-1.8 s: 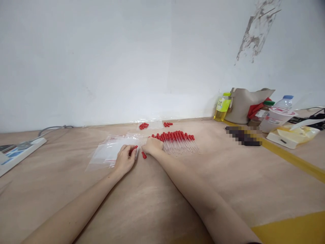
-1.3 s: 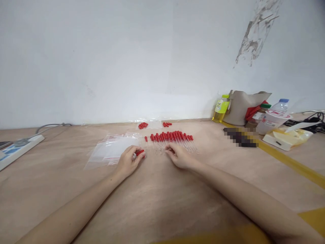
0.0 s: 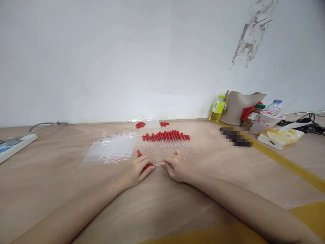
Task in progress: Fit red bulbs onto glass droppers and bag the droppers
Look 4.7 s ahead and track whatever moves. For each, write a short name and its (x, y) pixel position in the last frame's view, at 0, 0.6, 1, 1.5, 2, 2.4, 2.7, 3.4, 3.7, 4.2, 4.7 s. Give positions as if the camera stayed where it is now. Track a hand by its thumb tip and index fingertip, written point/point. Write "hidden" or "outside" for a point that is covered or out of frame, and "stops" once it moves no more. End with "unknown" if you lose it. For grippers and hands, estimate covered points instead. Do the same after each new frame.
red rubber bulb: (149, 165) (152, 153) (157, 135) hidden hidden hidden hidden hidden hidden hidden hidden
red rubber bulb: (139, 154) (139, 154) (139, 153) (135, 153) (137, 152) (147, 158) (150, 161) (152, 166) (151, 166) (152, 165) (162, 135)
clear glass dropper tube: (159, 165) (162, 158) (158, 141) hidden hidden hidden hidden hidden hidden hidden hidden
clear glass dropper tube: hidden hidden hidden hidden hidden (167, 155) (163, 159) (163, 165) (162, 166) (160, 165) (164, 144)
left hand: (153, 167)/(153, 168) (142, 155)/(143, 151) (143, 156)/(140, 151) (138, 155)/(139, 153) (139, 153)/(137, 153) (149, 159)/(151, 158) (152, 163)/(153, 162) (154, 167)/(156, 168) (155, 168)/(155, 169) (155, 169)/(156, 168) (127, 148)/(122, 143)
right hand: (163, 163)/(163, 167) (162, 157)/(165, 163) (153, 140)/(155, 141) (143, 141)/(149, 142) (142, 146)/(144, 145) (173, 157)/(168, 154) (168, 161)/(163, 160) (166, 165)/(164, 167) (165, 165)/(165, 169) (162, 166)/(163, 172) (160, 139)/(163, 145)

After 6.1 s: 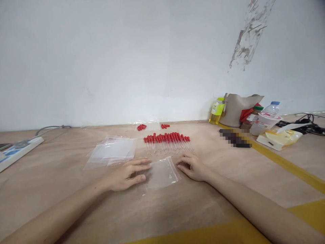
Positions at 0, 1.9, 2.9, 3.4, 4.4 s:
clear zip bag: (159, 174) (164, 173) (162, 171) (164, 170) (165, 170)
glass dropper with red bulb: (190, 142) hidden (175, 162) (166, 169) (168, 171)
glass dropper with red bulb: hidden (189, 141) (189, 141) (189, 141) (195, 136)

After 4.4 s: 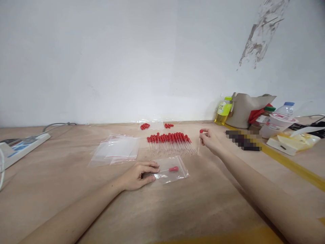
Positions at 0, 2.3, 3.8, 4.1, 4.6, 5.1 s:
glass dropper with red bulb: (201, 136) (174, 172) stops
glass dropper with red bulb: (191, 143) (199, 134) (172, 169) stops
glass dropper with red bulb: hidden (190, 142) (190, 142) (191, 142) (199, 144) (182, 161)
left hand: (155, 178)/(161, 172) (155, 180)/(163, 170) (157, 183)/(164, 168) (156, 179)/(164, 170) (156, 182)/(164, 171) (157, 182)/(164, 163)
right hand: (200, 135)/(200, 132) (196, 129)/(199, 131) (190, 149)/(190, 150) (192, 144)/(193, 142) (197, 143)/(202, 136) (185, 159)/(186, 156)

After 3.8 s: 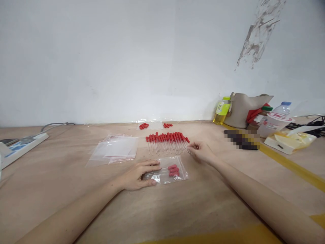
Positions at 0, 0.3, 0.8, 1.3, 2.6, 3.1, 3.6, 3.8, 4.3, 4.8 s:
glass dropper with red bulb: (188, 142) (190, 141) (197, 144) (180, 160) (169, 165) stops
glass dropper with red bulb: hidden hidden hidden (185, 141) (185, 141) (190, 140) (195, 135) (193, 142) (191, 149) (182, 154)
right hand: (188, 149)/(188, 149) (191, 143)/(192, 141) (195, 143)/(200, 136) (184, 158)/(184, 156) (186, 141)/(188, 142) (187, 141)/(187, 141) (193, 138)/(194, 131) (190, 144)/(197, 132) (186, 149)/(193, 144) (183, 152)/(187, 150)

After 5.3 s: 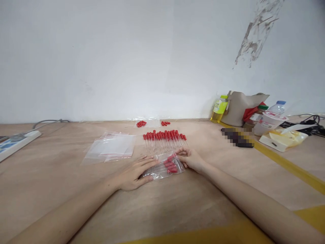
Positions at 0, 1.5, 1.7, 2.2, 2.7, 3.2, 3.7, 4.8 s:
clear zip bag: (164, 165) (164, 166) (164, 166) (197, 130) (197, 140) stops
clear zip bag: hidden hidden hidden (118, 144) (119, 145) (155, 155) (164, 188) (162, 171)
left hand: (152, 178)/(161, 162) (153, 179)/(161, 163) (153, 179)/(161, 163) (133, 148)/(129, 140) (126, 149)/(123, 155) (142, 159)/(152, 158) (161, 196)/(171, 178) (155, 175)/(159, 161)
right hand: (175, 157)/(177, 155) (173, 155)/(177, 156) (171, 159)/(177, 160) (205, 129)/(203, 128) (203, 138)/(209, 141) (191, 140)/(193, 145) (169, 170)/(167, 160) (184, 198)/(170, 181)

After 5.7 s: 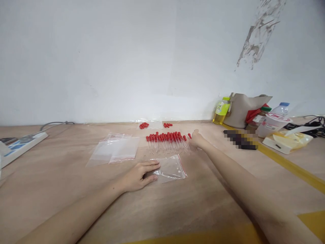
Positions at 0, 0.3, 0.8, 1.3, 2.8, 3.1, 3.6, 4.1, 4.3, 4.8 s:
glass dropper with red bulb: (190, 138) (195, 145) (183, 163) (173, 167) stops
glass dropper with red bulb: (186, 141) (186, 141) (186, 141) (186, 141) (183, 160) (176, 163) (174, 166) stops
right hand: (187, 138)/(190, 130) (190, 143)/(197, 134) (188, 162)/(187, 161) (182, 163)/(181, 164) (184, 158)/(186, 158) (180, 164)/(180, 160) (182, 168)/(181, 160) (184, 146)/(186, 148) (182, 138)/(184, 136) (185, 136)/(188, 128)

